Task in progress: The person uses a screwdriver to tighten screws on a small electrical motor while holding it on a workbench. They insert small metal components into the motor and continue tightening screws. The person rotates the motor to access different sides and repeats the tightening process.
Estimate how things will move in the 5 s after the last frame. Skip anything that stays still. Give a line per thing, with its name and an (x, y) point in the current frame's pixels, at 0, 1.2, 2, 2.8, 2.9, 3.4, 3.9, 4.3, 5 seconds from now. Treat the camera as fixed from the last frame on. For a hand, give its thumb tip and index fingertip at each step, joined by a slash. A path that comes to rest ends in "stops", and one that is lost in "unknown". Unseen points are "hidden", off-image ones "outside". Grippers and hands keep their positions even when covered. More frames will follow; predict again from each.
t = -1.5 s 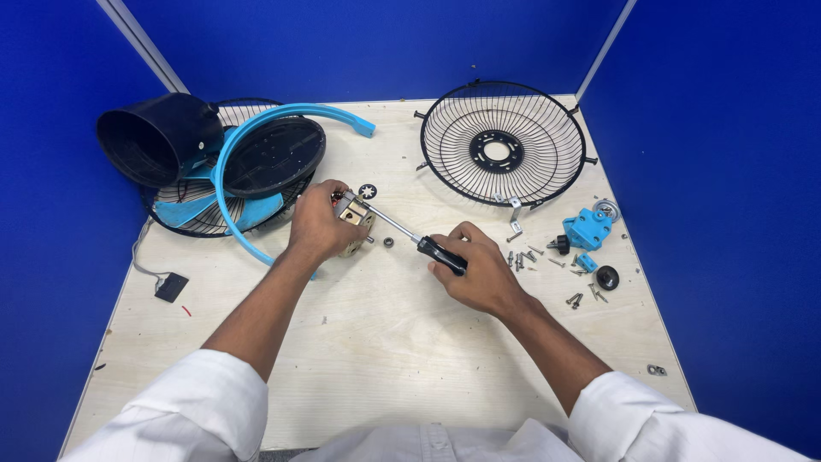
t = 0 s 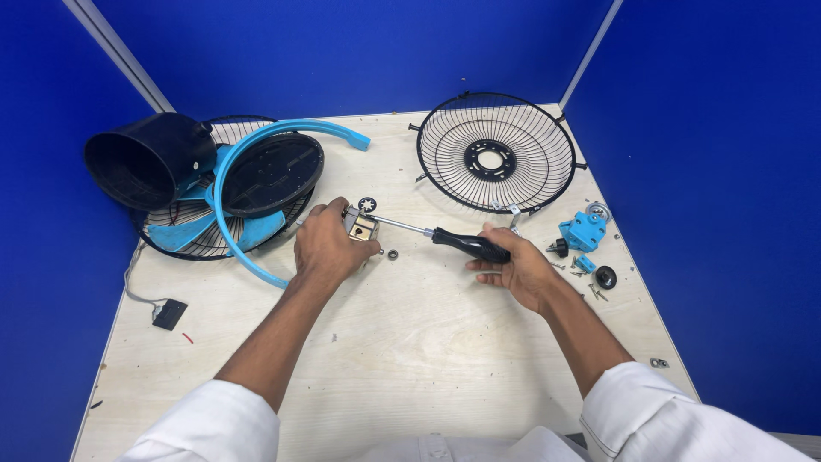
right hand: (491, 227)/(483, 242) (478, 238)/(481, 229) (488, 223)/(476, 239) (477, 215)/(478, 215) (482, 201)/(476, 226) (483, 203)/(476, 227) (482, 200)/(478, 229) (475, 222)/(475, 224) (484, 211)/(475, 230)

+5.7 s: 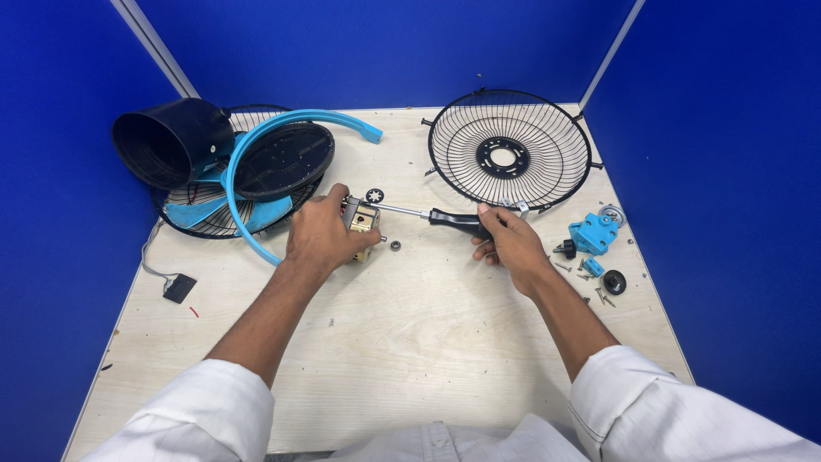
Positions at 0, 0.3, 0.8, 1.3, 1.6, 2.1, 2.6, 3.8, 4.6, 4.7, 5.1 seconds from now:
right hand: (483, 206)/(473, 224) (478, 223)/(477, 217) (479, 222)/(482, 211) (480, 222)/(482, 214) (485, 218)/(480, 227) (485, 214)/(482, 221) (487, 216)/(482, 217) (478, 209)/(480, 207) (481, 221)/(482, 213) stops

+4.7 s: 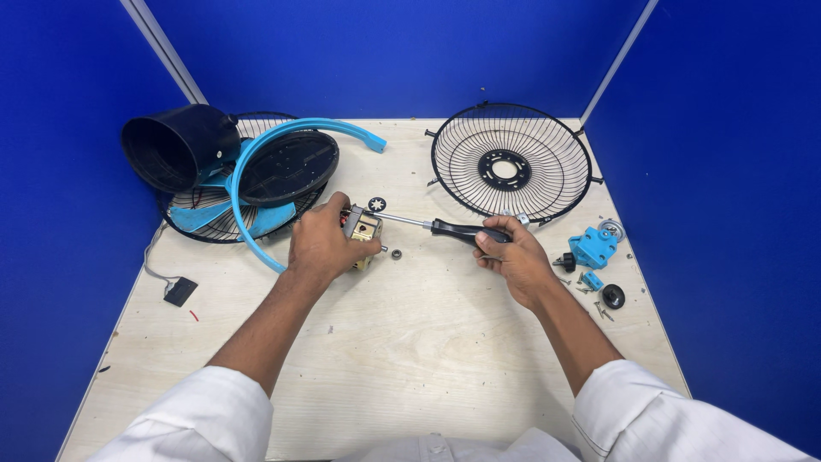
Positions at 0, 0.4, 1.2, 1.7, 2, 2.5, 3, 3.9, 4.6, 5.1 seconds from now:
right hand: (481, 232)/(483, 226) (483, 236)/(485, 229) (486, 231)/(475, 246) (478, 233)/(471, 240) (487, 216)/(476, 241) (486, 213)/(479, 245) (491, 212)/(477, 244) (476, 234)/(477, 223) (489, 215)/(474, 240) (489, 218)/(477, 249)

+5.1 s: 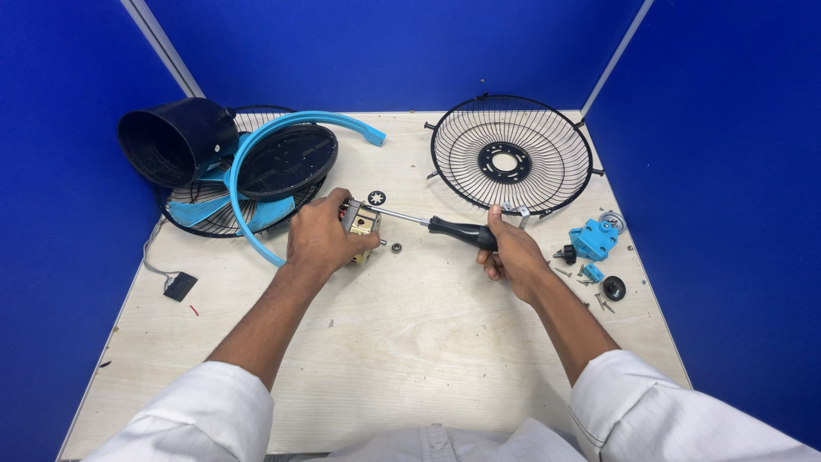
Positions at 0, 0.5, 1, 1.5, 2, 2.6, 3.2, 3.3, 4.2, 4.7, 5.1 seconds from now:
black-handled screwdriver: (430, 223) (431, 223) (431, 225) (431, 223) (433, 223) (430, 236) (420, 239) (418, 237) (420, 243) (458, 234) (447, 227)
small metal fan motor: (362, 223) (361, 223) (360, 223) (361, 223) (361, 224) (357, 226) (351, 229) (352, 228) (352, 229) (351, 230) (348, 241)
left hand: (374, 242)/(345, 203) (376, 242)/(346, 204) (376, 243)/(346, 203) (377, 243)/(346, 201) (376, 243)/(345, 203) (370, 248)/(345, 203) (363, 254)/(344, 208) (364, 253)/(344, 207) (363, 255)/(344, 206) (362, 251)/(340, 197) (368, 244)/(349, 213)
right hand: (490, 210)/(477, 241) (496, 206)/(477, 239) (489, 219)/(478, 238) (486, 217)/(479, 225) (484, 216)/(477, 234) (449, 248)/(446, 237) (437, 260)/(432, 254) (431, 265)/(435, 243) (435, 258)/(432, 252) (468, 259)/(476, 237) (453, 264)/(466, 235)

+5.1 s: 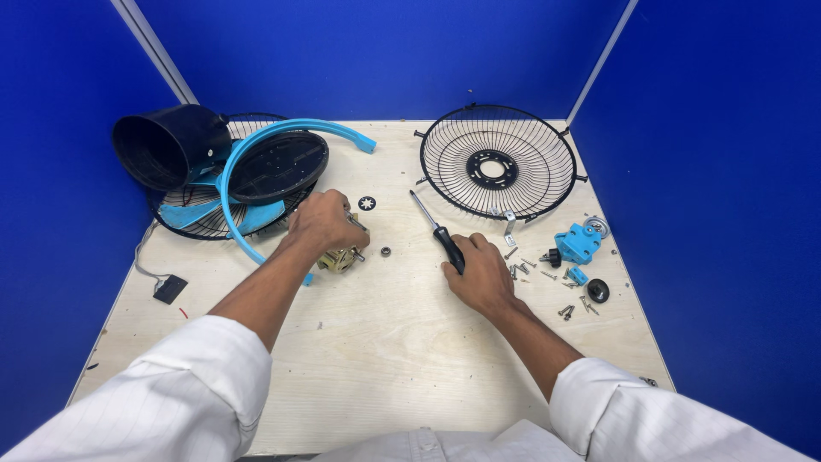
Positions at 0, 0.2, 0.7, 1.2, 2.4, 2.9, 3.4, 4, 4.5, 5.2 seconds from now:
black-handled screwdriver: (437, 228) (436, 226) (430, 227) (396, 205) stops
small metal fan motor: (341, 244) (354, 230) (351, 242) (357, 247) (350, 277) stops
long thin metal bolt: hidden hidden hidden hidden (388, 248) (367, 239) (377, 239) (381, 241) (378, 231) (381, 230)
small metal nut: hidden hidden hidden hidden (395, 248) (389, 240) (388, 238) (386, 241) (388, 232) (388, 230)
left hand: (361, 247)/(343, 216) (366, 241)/(344, 201) (370, 264)/(335, 227) (372, 268)/(336, 226) (382, 249)/(387, 244) (377, 241)/(379, 231) (374, 235)/(381, 231) (381, 238)/(383, 244) (385, 248)/(379, 235) (377, 223)/(379, 240)
right hand: (445, 268)/(458, 239) (446, 268)/(460, 240) (439, 267)/(454, 238) (493, 246)/(493, 240) (396, 235)/(394, 239) (397, 238)/(392, 237) (395, 239)/(389, 232) (393, 244)/(388, 237) (393, 236)/(388, 229) (391, 236)/(387, 229)

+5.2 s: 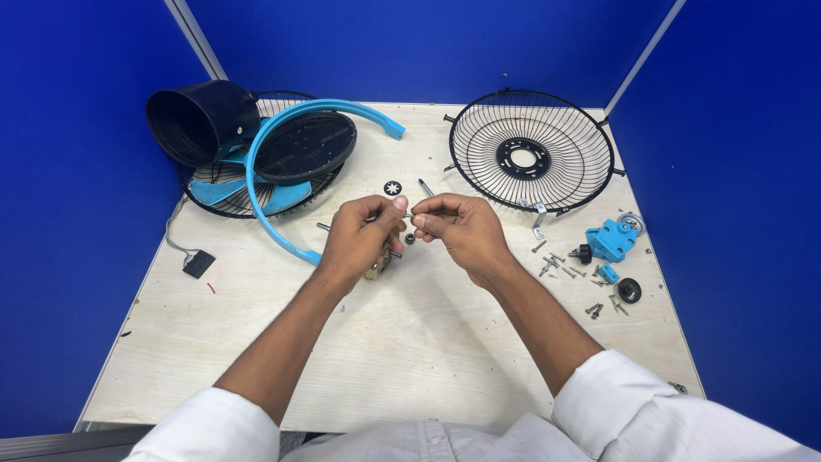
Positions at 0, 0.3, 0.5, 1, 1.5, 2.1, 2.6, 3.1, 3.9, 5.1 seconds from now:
left hand: (402, 208)/(403, 225) (405, 210)/(405, 230) (410, 220)/(409, 204) (412, 214)/(414, 207) (406, 208)/(409, 214) (400, 214)/(401, 197) (404, 215)/(407, 205) (400, 207)/(405, 206) (401, 213)/(401, 199) (397, 204)/(397, 227)

